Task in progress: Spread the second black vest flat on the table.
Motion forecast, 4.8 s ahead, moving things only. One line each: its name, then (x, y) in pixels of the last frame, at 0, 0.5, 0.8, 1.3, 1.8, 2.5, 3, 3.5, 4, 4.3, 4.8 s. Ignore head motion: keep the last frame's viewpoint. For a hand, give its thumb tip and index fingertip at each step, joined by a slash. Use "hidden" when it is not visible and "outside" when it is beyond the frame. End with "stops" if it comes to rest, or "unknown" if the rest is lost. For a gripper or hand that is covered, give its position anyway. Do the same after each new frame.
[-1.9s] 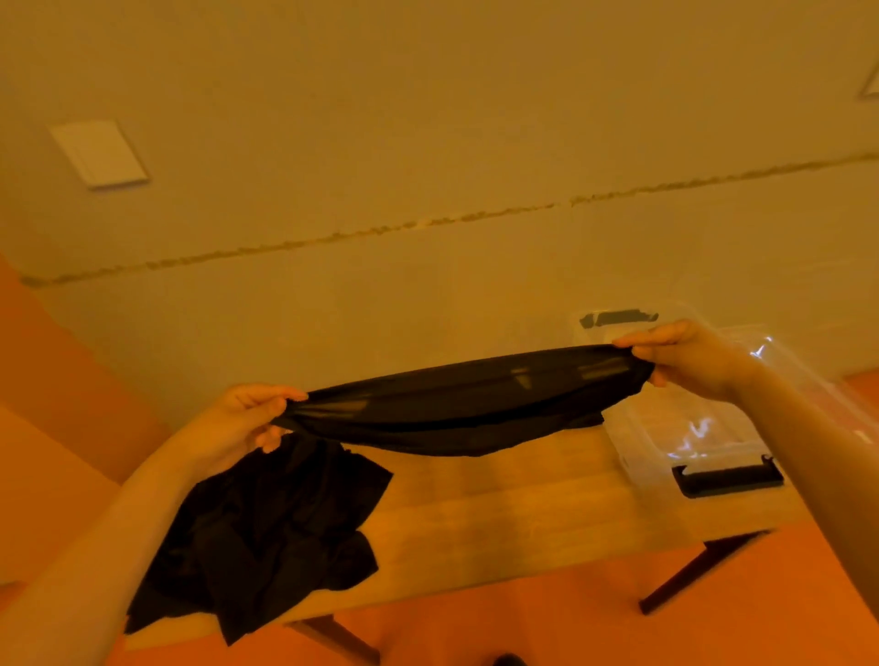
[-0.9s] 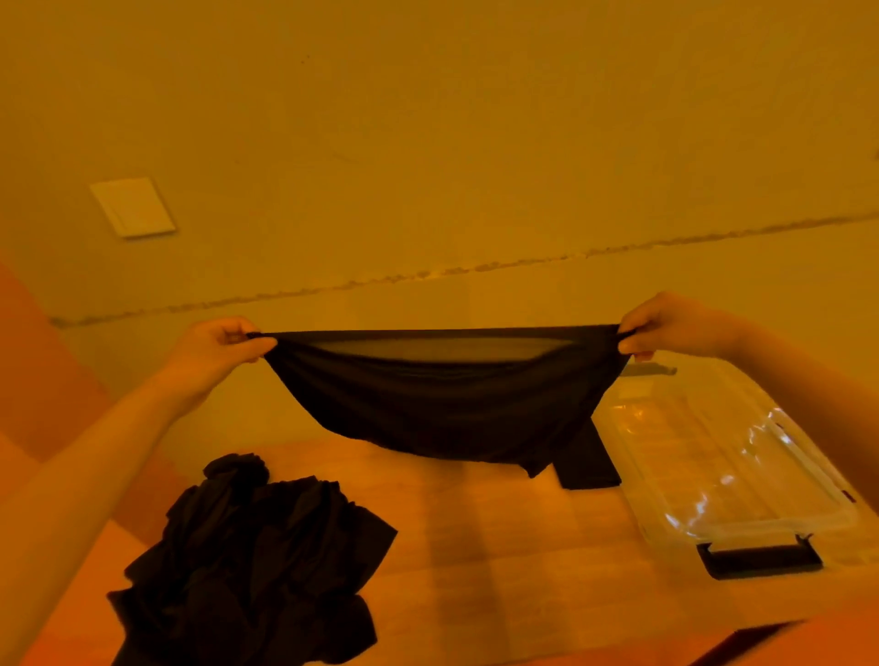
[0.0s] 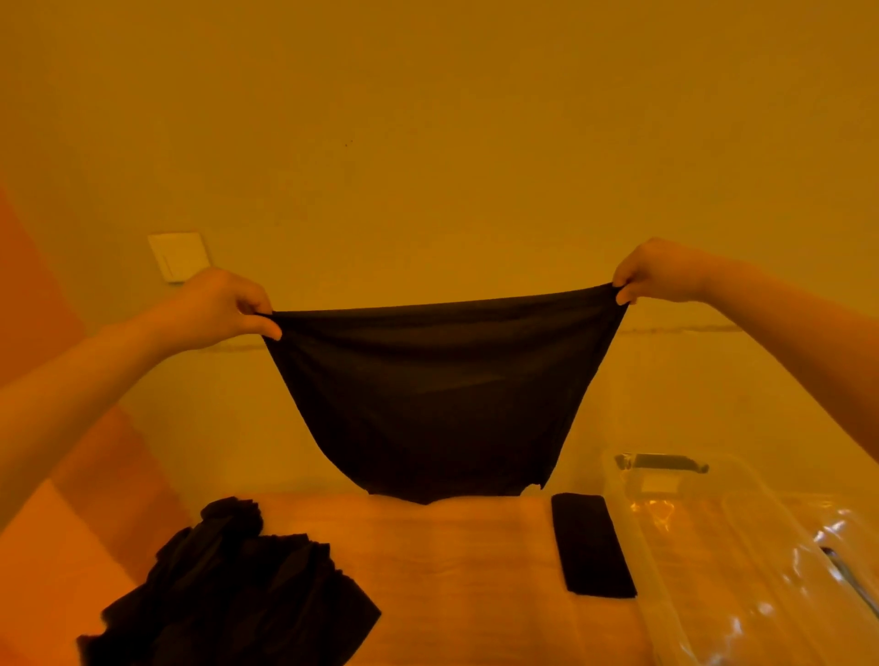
black sleeveless vest: (442, 398) (450, 408) (450, 408) (446, 383) (449, 396) (447, 338) (432, 460) outside outside outside outside
left hand: (277, 336)/(263, 329) (290, 360)/(291, 361) (282, 372)/(272, 374) (292, 312)/(275, 312) (284, 331)/(287, 330) (305, 241)/(302, 242) (262, 498)/(275, 508) outside outside outside outside
right hand: (618, 298)/(633, 302) (619, 292)/(602, 299) (619, 305)/(628, 309) (610, 292)/(624, 296) (613, 297)/(612, 296) (593, 225)/(590, 224) (647, 466)/(628, 460) outside outside outside outside

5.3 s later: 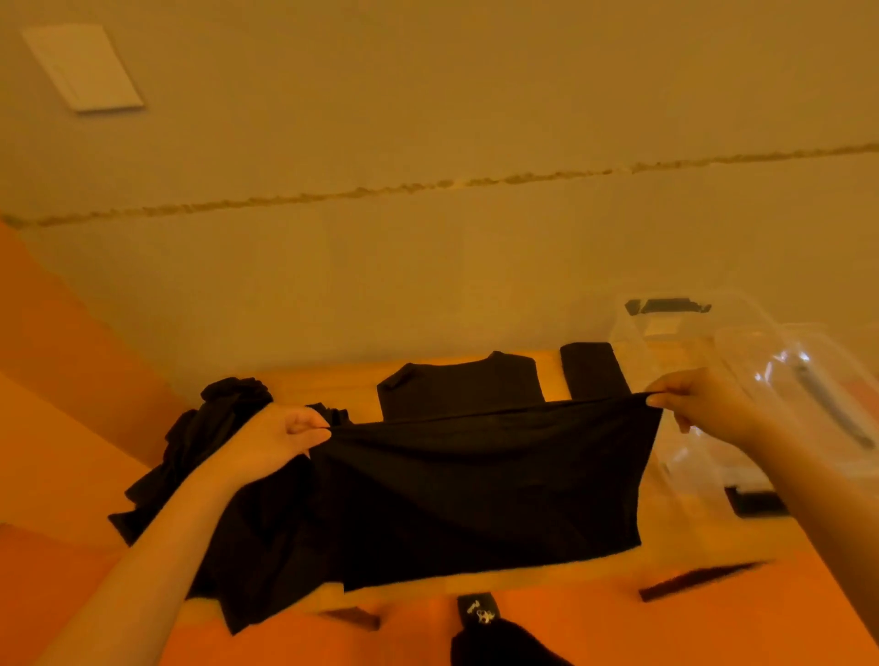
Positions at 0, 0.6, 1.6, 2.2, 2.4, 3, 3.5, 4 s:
black sleeveless vest: (481, 481) (474, 425) (467, 436) (471, 449) (474, 461) (478, 499) (483, 425) (474, 432)
left hand: (329, 431)/(336, 436) (411, 395)/(401, 376) (373, 483)/(352, 458) (411, 563)/(398, 524) (421, 589)/(405, 543) (381, 628)/(402, 614) (335, 385)/(343, 383) (268, 318)/(276, 324)
right hand: (653, 398)/(646, 402) (511, 359)/(511, 342) (535, 457)/(542, 445) (582, 525)/(587, 494) (584, 561)/(584, 507) (641, 586)/(622, 578) (663, 384)/(640, 379) (739, 314)/(718, 316)

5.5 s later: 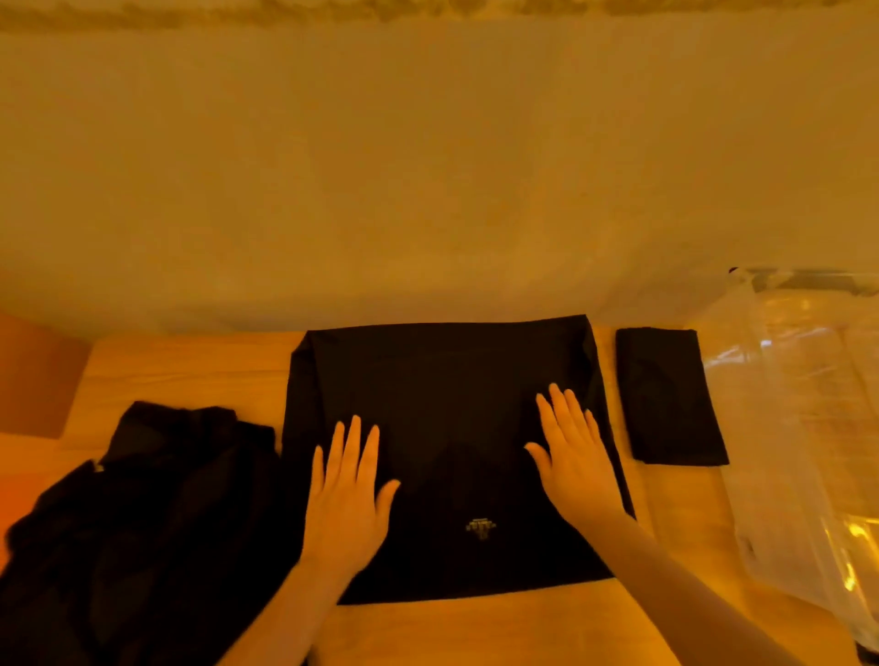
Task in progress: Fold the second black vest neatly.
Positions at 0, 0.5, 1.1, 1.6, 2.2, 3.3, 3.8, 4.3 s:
black sleeveless vest: (453, 459) (457, 464) (478, 529) (471, 524) (474, 519) (470, 507) (469, 505) (462, 509)
left hand: (393, 472)/(369, 434) (397, 577)/(375, 524) outside/(392, 626) (327, 401)/(317, 374) (295, 369)/(301, 386) (317, 361)/(303, 353) (365, 411)/(357, 379) (391, 519)/(370, 457)
right hand: (525, 435)/(543, 389) (542, 535)/(549, 490) outside/(588, 597) (537, 461)/(545, 413) (539, 479)/(538, 426) (564, 389)/(596, 357) (508, 411)/(526, 364) (526, 508)/(540, 455)

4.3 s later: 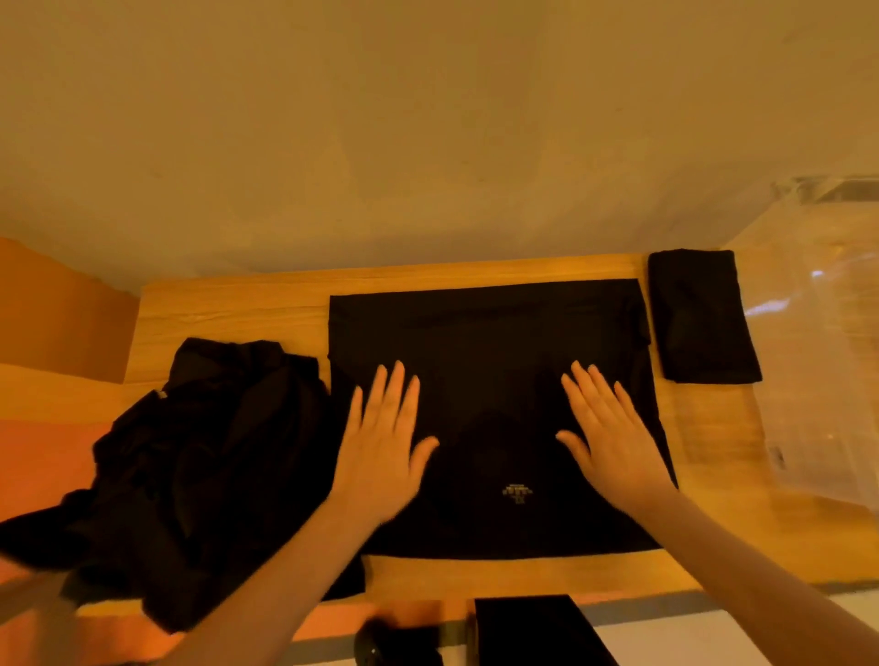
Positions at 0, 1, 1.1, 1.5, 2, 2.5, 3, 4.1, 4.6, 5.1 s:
black sleeveless vest: (497, 423) (508, 479) (508, 483) (506, 492) (507, 483) (505, 495) (509, 436) (495, 413) (507, 424) (511, 425)
left hand: (431, 431)/(408, 380) (375, 630)/(419, 565) (373, 623)/(412, 582) (348, 637)/(386, 594) (348, 592)/(406, 587) (357, 637)/(378, 605) (336, 439)/(354, 454) (418, 348)/(415, 306) (462, 332)/(457, 286) (404, 280)/(394, 276)
right hand: (558, 420)/(570, 374) (705, 627)/(649, 551) (712, 620)/(653, 558) (679, 574)/(636, 547) (731, 647)/(652, 569) (701, 578)/(656, 547) (679, 407)/(663, 397) (550, 434)/(591, 385) (529, 445)/(551, 406) (480, 261)/(484, 265)

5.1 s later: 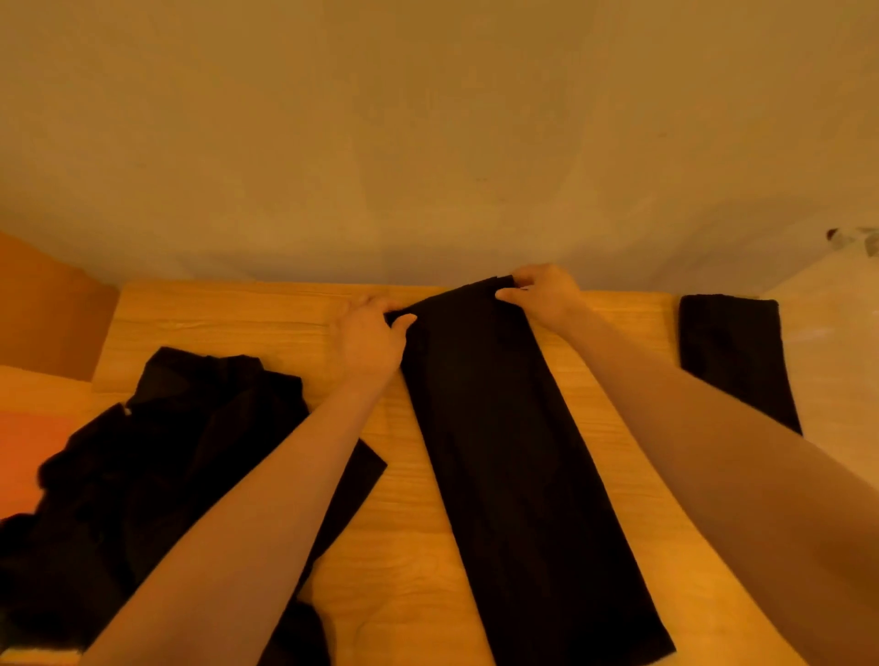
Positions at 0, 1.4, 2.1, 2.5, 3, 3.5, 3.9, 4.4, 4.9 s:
black sleeveless vest: (516, 481) (495, 478) (494, 491) (484, 507) (483, 493) (479, 622) (484, 518) (481, 470) (483, 464)
left hand: (410, 306)/(399, 299) (477, 368)/(454, 314) outside/(438, 652) outside outside/(439, 634) outside (428, 436)/(436, 446) (429, 364)/(427, 378) (429, 379)/(418, 374)
right hand: (496, 291)/(501, 295) (533, 437)/(551, 395) (575, 622)/(579, 628) (577, 650)/(572, 646) outside/(533, 624) outside (545, 439)/(534, 447) (535, 381)/(544, 401) (545, 379)/(572, 362)

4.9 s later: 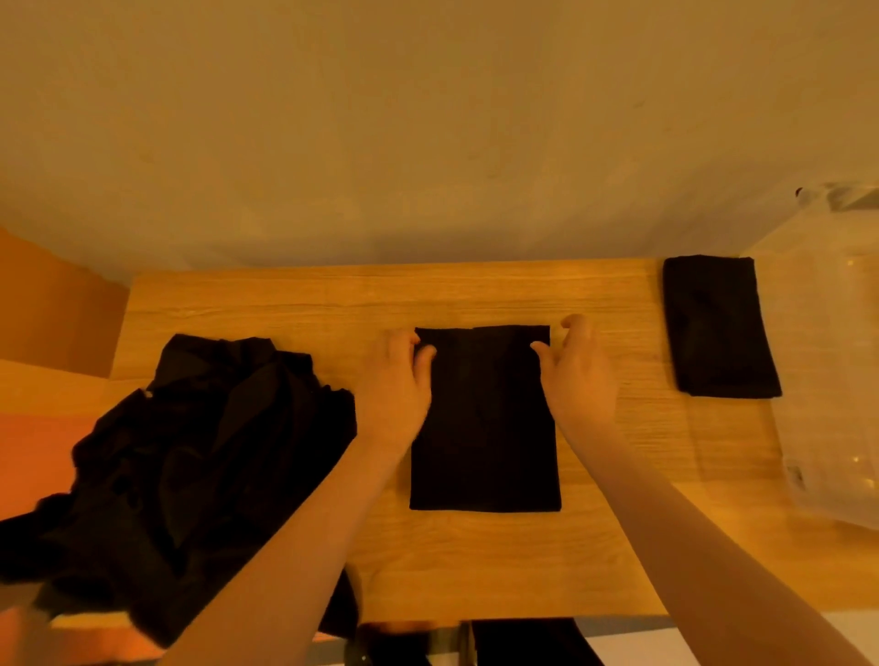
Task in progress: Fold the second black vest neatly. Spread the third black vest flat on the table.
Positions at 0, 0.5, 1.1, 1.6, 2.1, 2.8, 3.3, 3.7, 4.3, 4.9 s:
black sleeveless vest: (485, 419) (481, 424) (481, 420) (485, 398) (483, 392) (485, 407) (559, 407) (714, 365) (741, 337) (749, 316)
left hand: (431, 343)/(420, 341) (431, 518)/(441, 482) (433, 476)/(441, 463) (423, 355)/(428, 354) (428, 344)/(424, 349) (466, 394)/(448, 399) (549, 361)/(546, 352) (689, 287)/(698, 285) (740, 279)/(718, 265) (717, 340)/(725, 287)
right hand: (538, 339)/(561, 323) (537, 504)/(534, 467) (547, 479)/(535, 451) (530, 360)/(531, 374) (529, 355)/(540, 352) (506, 421)/(517, 375) (597, 436)/(628, 401) (837, 444)/(698, 372) (763, 382)/(778, 385) (727, 378)/(748, 362)

